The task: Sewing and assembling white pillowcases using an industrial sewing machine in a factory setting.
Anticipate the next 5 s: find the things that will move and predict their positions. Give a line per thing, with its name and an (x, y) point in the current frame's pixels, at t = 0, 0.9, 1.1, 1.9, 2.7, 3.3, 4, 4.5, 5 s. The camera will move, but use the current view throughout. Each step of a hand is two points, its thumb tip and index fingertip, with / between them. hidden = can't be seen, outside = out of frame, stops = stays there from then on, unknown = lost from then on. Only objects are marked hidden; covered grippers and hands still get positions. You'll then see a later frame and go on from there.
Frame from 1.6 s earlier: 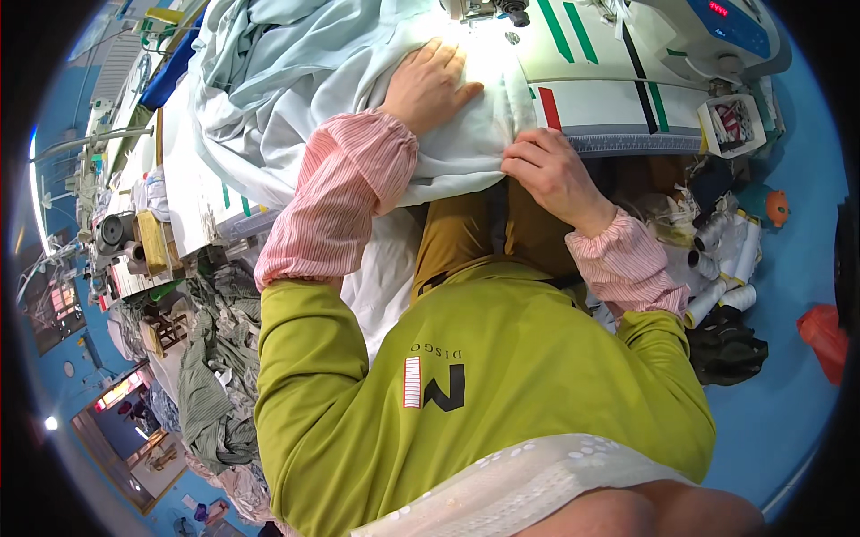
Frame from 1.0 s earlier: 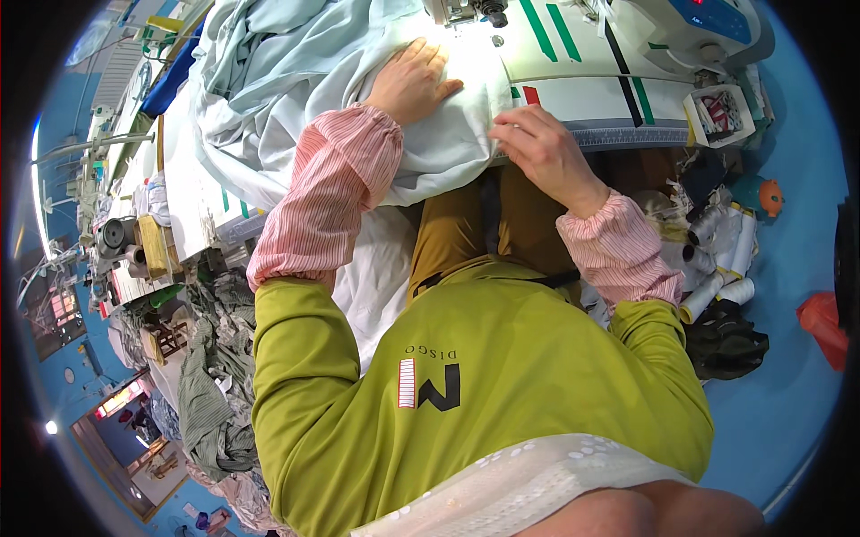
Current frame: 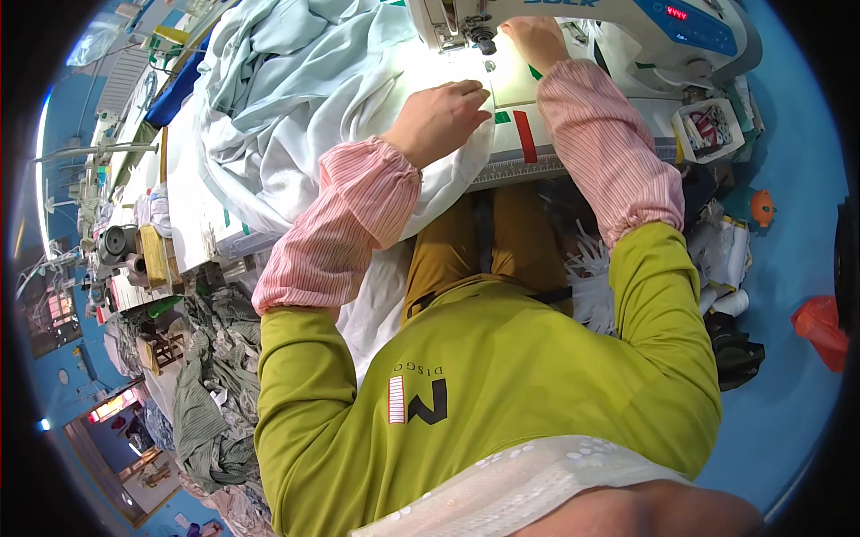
pale mint-white pillowcase fabric: (336, 97) (320, 113) (316, 112) (324, 113) (320, 109) (325, 115) (319, 150) (300, 128) (258, 132)
left hand: (481, 117)/(482, 93) (397, 77)/(386, 80) (401, 73)/(391, 71) (432, 95)/(436, 83) (429, 85)/(432, 81) (433, 97)/(439, 83) (269, 199)/(266, 183) (221, 167)/(224, 147) (77, 298)/(72, 292)
right hand: (505, 30)/(507, 22) (511, 48)/(516, 37) (473, 89)/(481, 61) (482, 78)/(498, 55) (466, 52)/(475, 45) (467, 55)/(481, 49) (399, 230)/(368, 228) (390, 213)/(381, 207) (364, 219)/(333, 186)

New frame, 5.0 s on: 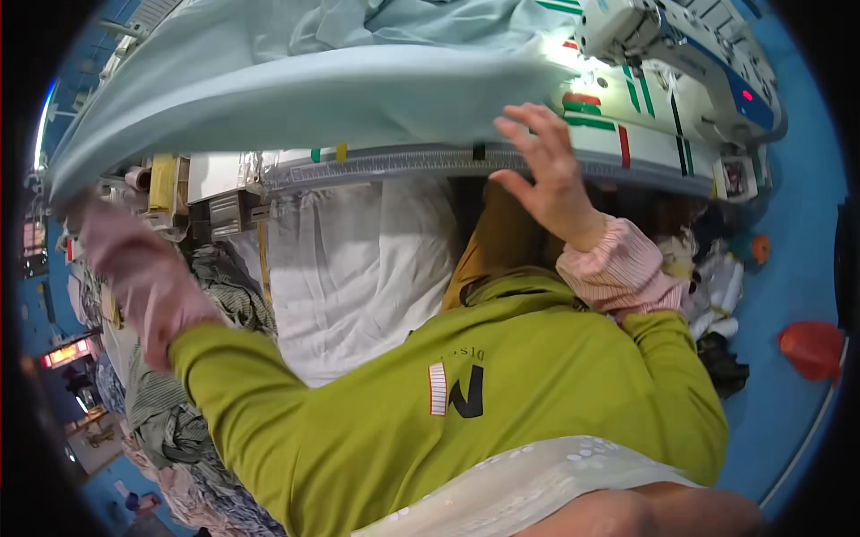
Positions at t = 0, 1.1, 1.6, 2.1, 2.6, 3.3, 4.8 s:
pale mint-white pillowcase fabric: (349, 74) (275, 150) (441, 126) (474, 102) (502, 111) (504, 86) (414, 119)
left hand: (93, 174)/(89, 165) (95, 282)/(90, 271) (481, 225)/(508, 198) (555, 112)/(563, 95) (540, 61)/(539, 58) (529, 54)/(536, 40) (316, 135)/(310, 116)
right hand: (496, 166)/(494, 121) (383, 135)/(380, 130) (560, 290)/(562, 287) (578, 273)/(582, 267) (587, 205)/(588, 197) (585, 107)/(587, 103) (465, 193)/(431, 156)

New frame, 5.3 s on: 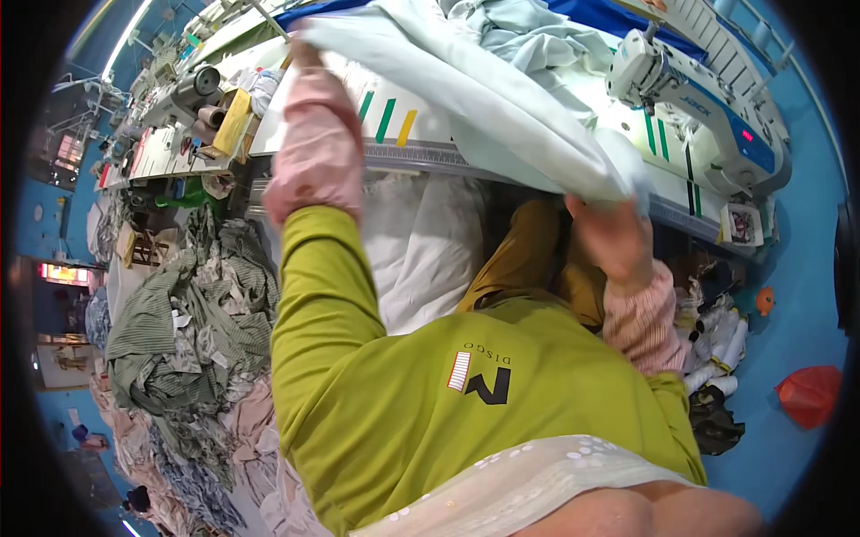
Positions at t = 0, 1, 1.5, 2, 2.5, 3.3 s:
pale mint-white pillowcase fabric: (490, 81) (514, 153) (534, 191) (548, 213) (560, 186) (559, 171)
left hand: (310, 38)/(315, 33) (465, 78)/(449, 71) (562, 324)/(575, 323) (572, 349)/(584, 349) (582, 338)/(595, 338) (594, 125)/(591, 122)
right hand: (637, 200)/(606, 157) (560, 319)/(552, 301) (561, 358)/(553, 351) (566, 357)/(561, 349) (598, 325)/(600, 319) (606, 267)/(606, 254)

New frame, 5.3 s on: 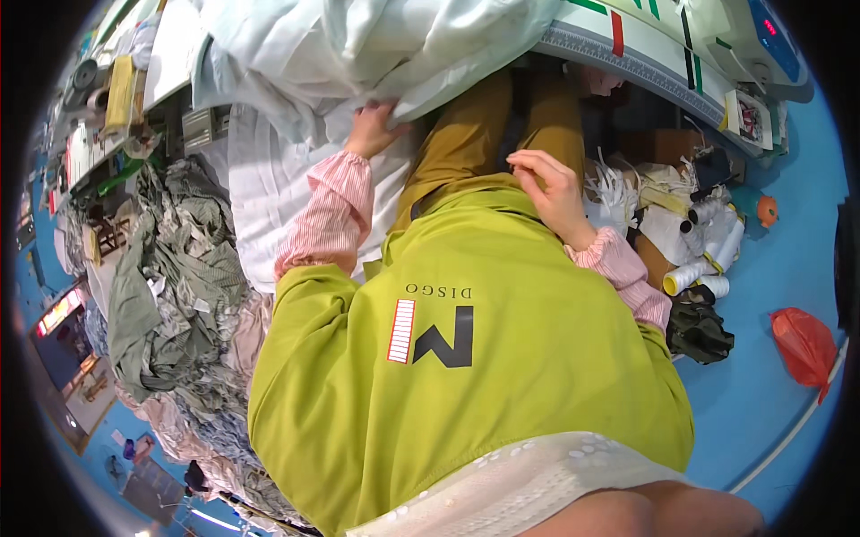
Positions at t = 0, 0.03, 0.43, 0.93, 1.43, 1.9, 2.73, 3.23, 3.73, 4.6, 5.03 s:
pale mint-white pillowcase fabric: (376, 47) (368, 53) (355, 160) (418, 177) (427, 139) (444, 152) outside outside (439, 15) (410, 19) (420, 11)
left hand: (407, 124)/(398, 103) (398, 132)/(389, 115) (373, 279)/(373, 272) (486, 319)/(489, 313) (482, 210)/(475, 197) (503, 299)/(507, 297) outside outside outside outside outside
right hand: (523, 174)/(517, 162) (517, 177)/(511, 165) (500, 212)/(498, 202) (529, 260)/(516, 254) (528, 268)/(522, 260) (537, 281)/(539, 281) (547, 200)/(548, 191) (569, 135)/(565, 116) (583, 58)/(576, 37) (586, 15)/outside (433, 83)/(435, 60)

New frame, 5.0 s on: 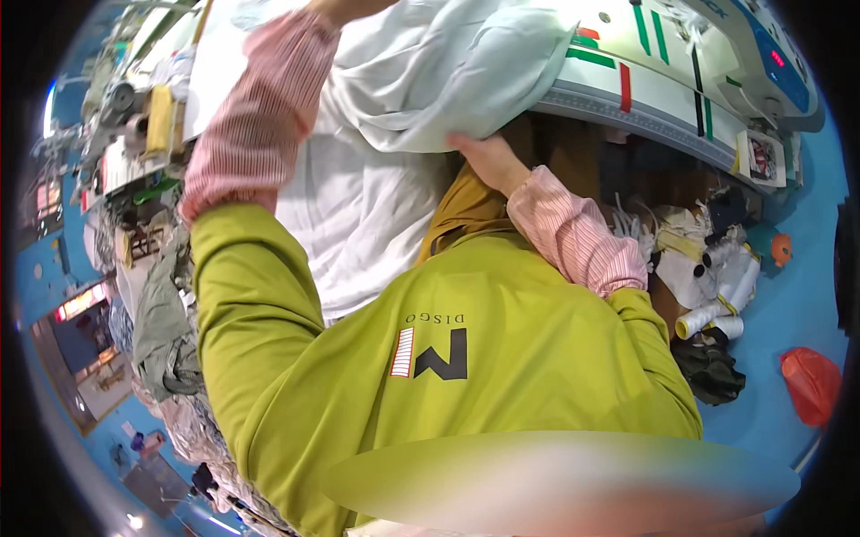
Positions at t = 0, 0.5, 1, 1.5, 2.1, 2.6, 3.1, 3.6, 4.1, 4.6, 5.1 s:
pale mint-white pillowcase fabric: (437, 74) (407, 78) (456, 61) (464, 54) (280, 56) (418, 135) (473, 140) (466, 150) (471, 145) (466, 147) (443, 149)
left hand: outside (322, 123)/(310, 96) (346, 33)/(369, 15) (370, 21)/(385, 10) (54, 274)/(50, 256) (531, 206)/(548, 189) (466, 205)/(470, 182) (391, 157)/(395, 145) (377, 149)/(385, 141) (347, 149)/(361, 141) (362, 165)/(370, 154)
right hand: (452, 143)/(455, 118) (508, 152)/(482, 99) (568, 161)/(552, 106) (607, 167)/(586, 116) (401, 4)/(385, 4) (609, 211)/(612, 179) (576, 238)/(584, 225) (582, 240)/(594, 221) (585, 243)/(596, 236) (590, 259)/(604, 258) (581, 251)/(594, 251)

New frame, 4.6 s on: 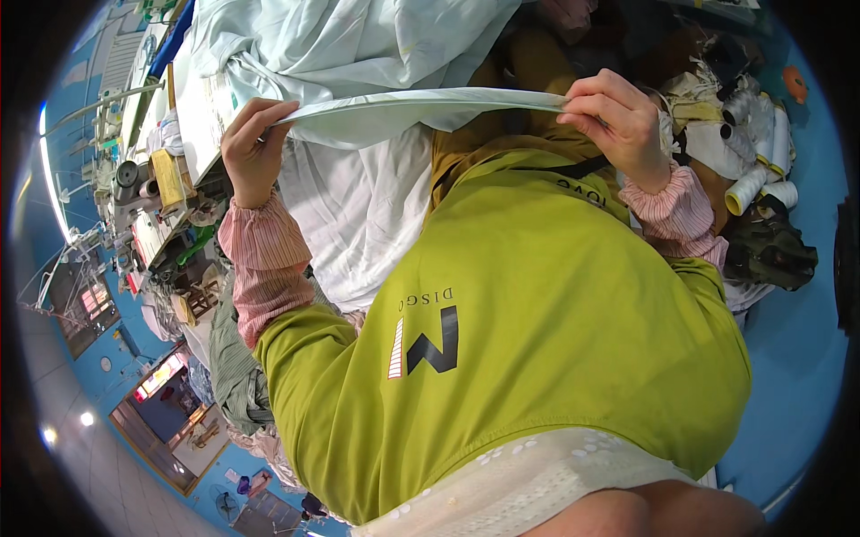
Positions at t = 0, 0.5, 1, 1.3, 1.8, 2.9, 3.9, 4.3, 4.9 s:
pale mint-white pillowcase fabric: (370, 60) (358, 74) (374, 68) (367, 58) (356, 61) (379, 41) (358, 71) (375, 68) (376, 49)
left hand: (292, 116)/(294, 102) (308, 122)/(306, 109) (364, 97)/(365, 88) (361, 98)/(365, 88) (350, 113)/(358, 100) (292, 127)/(302, 116) (382, 123)/(383, 114) (349, 78)/(349, 73) (324, 44)/(325, 43)
right hand: (562, 117)/(573, 107) (556, 118)/(566, 110) (511, 117)/(515, 107) (453, 107)/(443, 81) (419, 127)/(412, 107) (549, 73)/(543, 65) (436, 117)/(434, 104) (484, 78)/(479, 70) (519, 62)/(513, 55)

